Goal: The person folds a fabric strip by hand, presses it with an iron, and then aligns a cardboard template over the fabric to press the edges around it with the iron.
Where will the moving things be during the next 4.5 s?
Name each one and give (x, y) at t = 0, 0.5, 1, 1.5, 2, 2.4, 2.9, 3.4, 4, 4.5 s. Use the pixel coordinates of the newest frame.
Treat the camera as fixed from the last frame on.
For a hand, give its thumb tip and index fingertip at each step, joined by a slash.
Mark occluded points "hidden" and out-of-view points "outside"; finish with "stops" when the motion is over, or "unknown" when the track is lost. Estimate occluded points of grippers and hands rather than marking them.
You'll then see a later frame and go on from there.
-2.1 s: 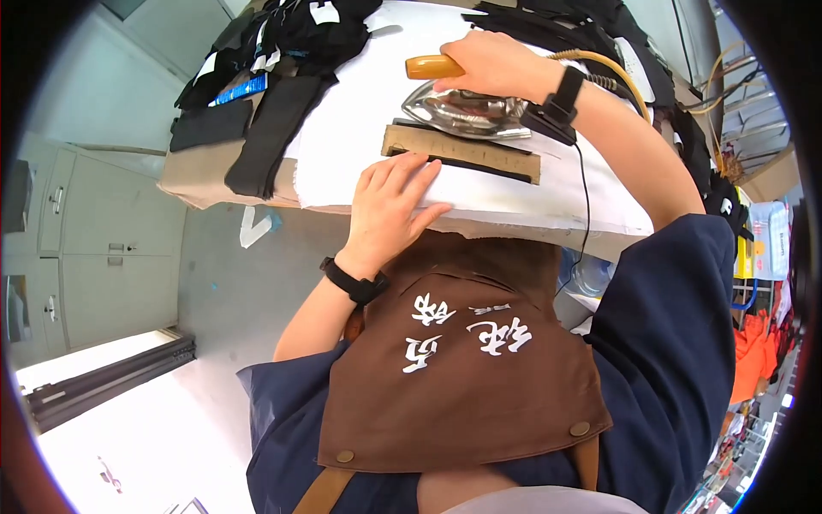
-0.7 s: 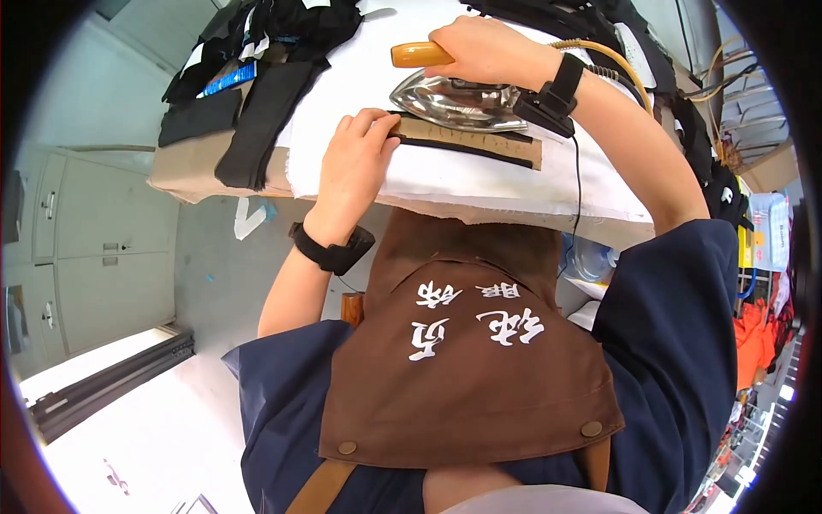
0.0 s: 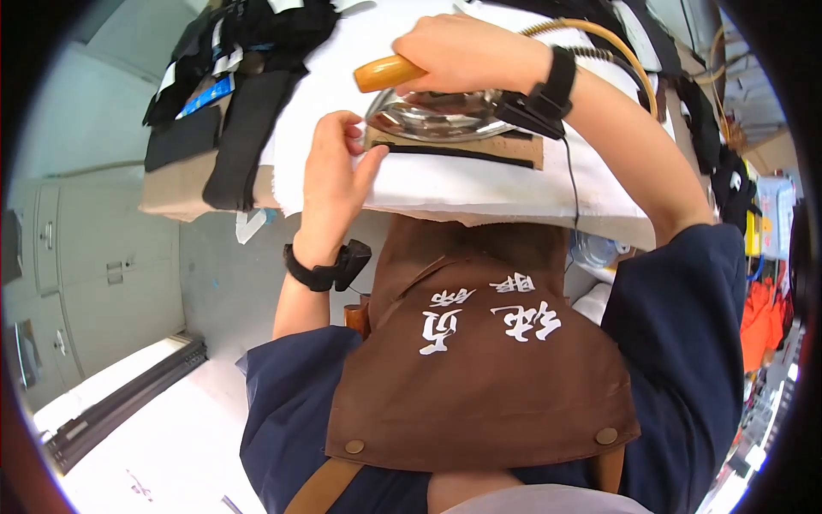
steam iron with wooden handle: (439, 108) (452, 112) (460, 91) (564, 115) (465, 114) (462, 109) (573, 126) (617, 131) (606, 125) (608, 126)
brown cardboard template: (455, 145) (455, 145) (455, 145) (455, 134) (453, 145) (455, 143) (458, 139) (482, 142) (415, 117) (436, 122)
black fabric strip: (455, 153) (455, 153) (455, 153) (454, 147) (453, 151) (455, 151) (456, 151) (477, 155) (416, 130) (436, 129)
left hand: (381, 152)/(358, 122) (369, 412)/(409, 390) (442, 265)/(456, 242) (387, 144)/(388, 111) (379, 141)/(375, 124) (381, 142)/(373, 127) (385, 137)/(377, 121) (499, 159)/(495, 129) (369, 129)/(332, 99) (489, 132)/(485, 100)
right hand: (402, 88)/(418, 63) (422, 101)/(439, 82) (417, 59)/(437, 29) (535, 78)/(556, 62) (421, 85)/(453, 57) (422, 85)/(445, 58) (549, 88)/(556, 64) (598, 95)/(607, 86) (586, 81)/(598, 73) (591, 84)/(605, 76)

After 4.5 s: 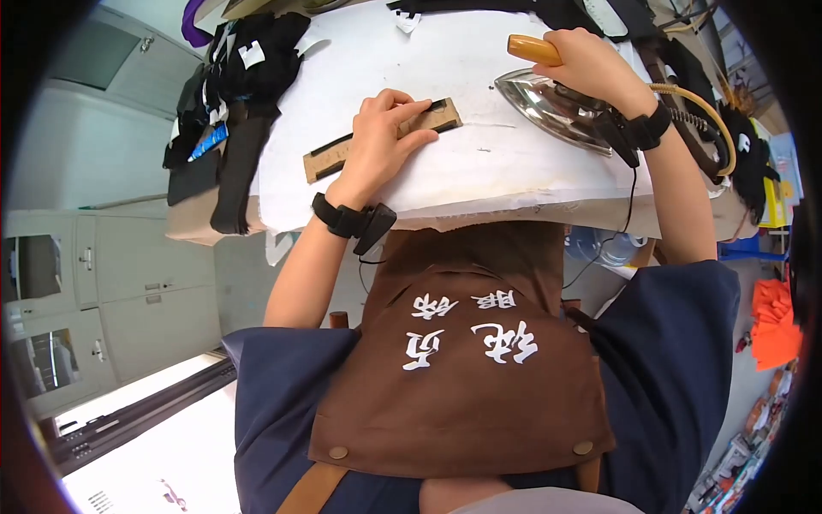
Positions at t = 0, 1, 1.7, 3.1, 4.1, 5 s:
steam iron with wooden handle: (563, 103) (439, 105) (435, 101) (564, 78) (542, 74) (512, 90)
brown cardboard template: (381, 139) (356, 146) (366, 143) (391, 136) (380, 142) (393, 136)
black fabric strip: (383, 145) (359, 155) (369, 153) (393, 146) (383, 149) (397, 145)
left hand: (435, 137)/(428, 107) (279, 187)/(274, 166) (327, 171)/(315, 146) (379, 139)/(378, 113) (408, 142)/(416, 112) (359, 164)/(365, 132)
right hand: (539, 64)/(554, 52) (414, 81)/(438, 59) (415, 72)/(425, 46) (440, 108)/(424, 92) (494, 52)/(529, 31) (469, 72)/(510, 56)

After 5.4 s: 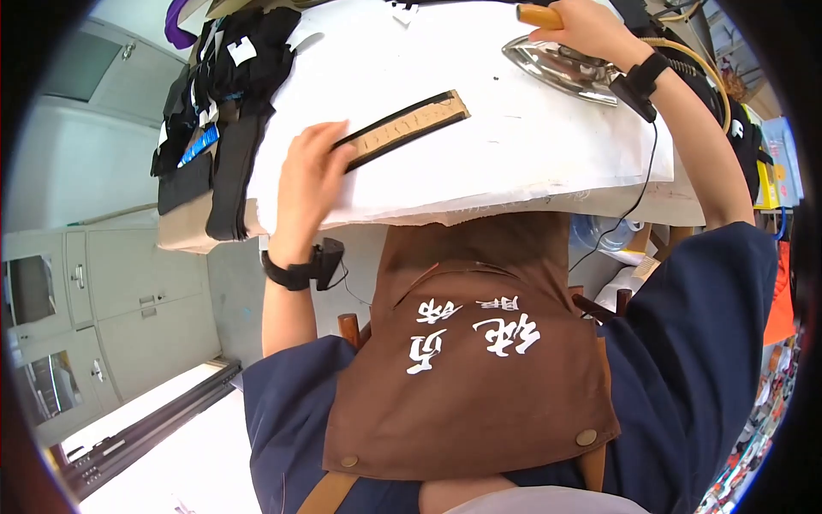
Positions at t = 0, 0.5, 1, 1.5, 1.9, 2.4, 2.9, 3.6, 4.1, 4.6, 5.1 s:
brown cardboard template: (392, 131) (388, 132) (388, 134) (377, 101) (393, 143) (407, 158) (413, 160) (444, 59) (336, 60) stops
black fabric strip: (396, 141) (384, 148) (392, 149) (385, 123) (399, 163) (402, 180) (409, 185) (419, 174) (372, 194) (394, 185) (446, 139)
left hand: (347, 152)/(348, 123) (310, 161)/(306, 147) (330, 183)/(320, 153) (315, 138)/(326, 112) (322, 146)/(331, 112) (436, 223)/(444, 220) (447, 227)/(450, 229) (405, 243)/(407, 245) (402, 257)/(409, 254) (424, 219)/(437, 204) (458, 186)/(459, 155)
right hand: (536, 38)/(570, 31) (457, 114)/(446, 103) (475, 113)/(459, 90) (488, 146)/(480, 118) (480, 163)/(469, 139) (477, 214)/(466, 206) (471, 238)/(461, 225) outside (378, 137)/(400, 123) (437, 180)/(436, 174) (519, 107)/(504, 85)

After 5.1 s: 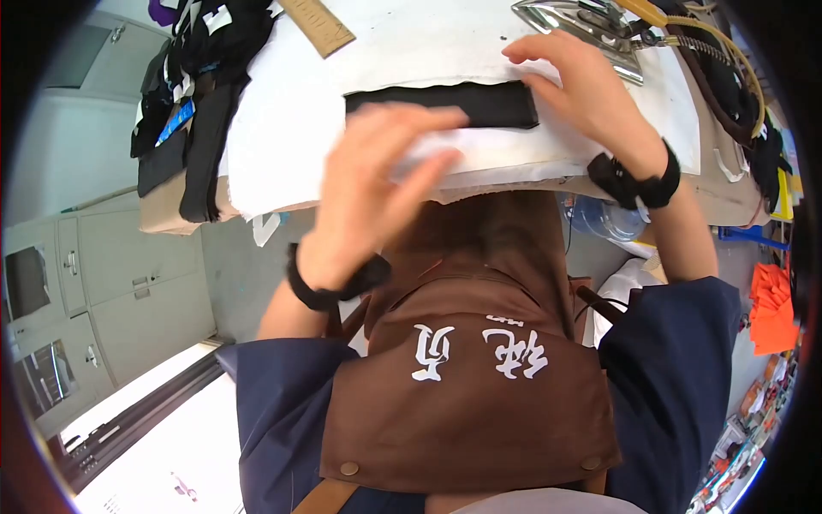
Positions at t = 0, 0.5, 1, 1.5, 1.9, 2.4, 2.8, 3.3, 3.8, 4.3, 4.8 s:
black fabric strip: (443, 104) (457, 107) (455, 109) (452, 108) (451, 106) (460, 102) (450, 98) (442, 99) (443, 98) (435, 99) (432, 85)
left hand: (452, 159)/(455, 120) (393, 132)/(404, 96) (365, 129)/(387, 103) (358, 131)/(370, 124) (387, 126)/(386, 111) (411, 128)/(403, 111) (389, 119)/(397, 104) (383, 103)/(387, 99) (386, 96)/(381, 92) (369, 112)/(361, 96) (351, 106)/(346, 85)
right hand: (531, 71)/(514, 44) (522, 129)/(524, 94) (538, 123)/(525, 94) (532, 129)/(531, 116) (537, 128)/(534, 118) (525, 112)/(528, 106) (521, 101)/(517, 96) (521, 92)/(515, 90) (522, 95)/(522, 83) (523, 94)/(523, 83) (543, 88)/(533, 69)

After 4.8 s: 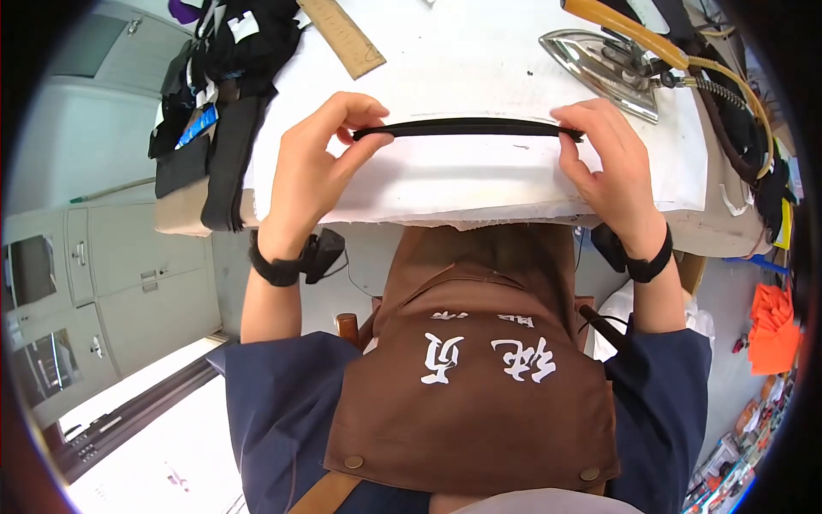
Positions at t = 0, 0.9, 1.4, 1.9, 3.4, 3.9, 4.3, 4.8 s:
black fabric strip: (465, 126) (473, 264) (477, 237) (447, 125) (457, 122) (440, 123) stops
left hand: (385, 138)/(381, 116) (347, 276)/(338, 269) (352, 245)/(355, 251) (361, 140)/(366, 140) (361, 172)/(408, 133) (350, 147)/(364, 132) (360, 146)/(364, 139) (363, 149)/(369, 139)
right hand: (567, 134)/(560, 118) (619, 251)/(613, 237) (598, 223)/(595, 231) (544, 122)/(537, 121) (533, 120)/(532, 115) stops

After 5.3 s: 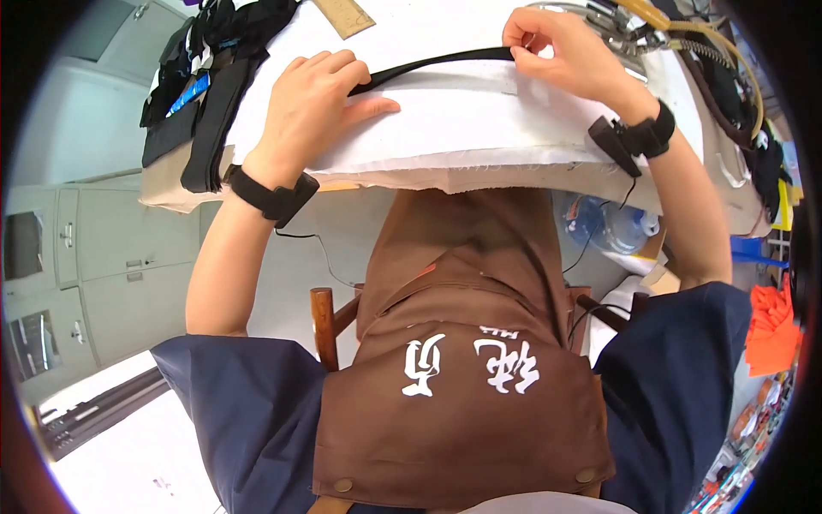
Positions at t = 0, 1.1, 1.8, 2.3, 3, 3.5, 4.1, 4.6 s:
steam iron with wooden handle: (601, 31) (601, 31) (601, 31) (601, 31) (592, 30) (522, 46) (491, 79) (494, 87)
black fabric strip: (434, 60) (437, 80) (428, 81) (444, 87) (442, 79) (433, 80) (393, 86) (392, 87)
left hand: (382, 98)/(359, 87) (345, 92)/(340, 88) (381, 105)/(437, 72) (347, 122)/(390, 86) (341, 122)/(390, 83) (349, 120)/(384, 86) (346, 121)/(369, 95) (200, 378)/(230, 409)
right hand: (519, 56)/(520, 47) (530, 64)/(538, 66) (497, 80)/(448, 59) (553, 95)/(510, 69) outside (482, 9)/outside (444, 44)/(470, 21) (456, 62)/(481, 39)

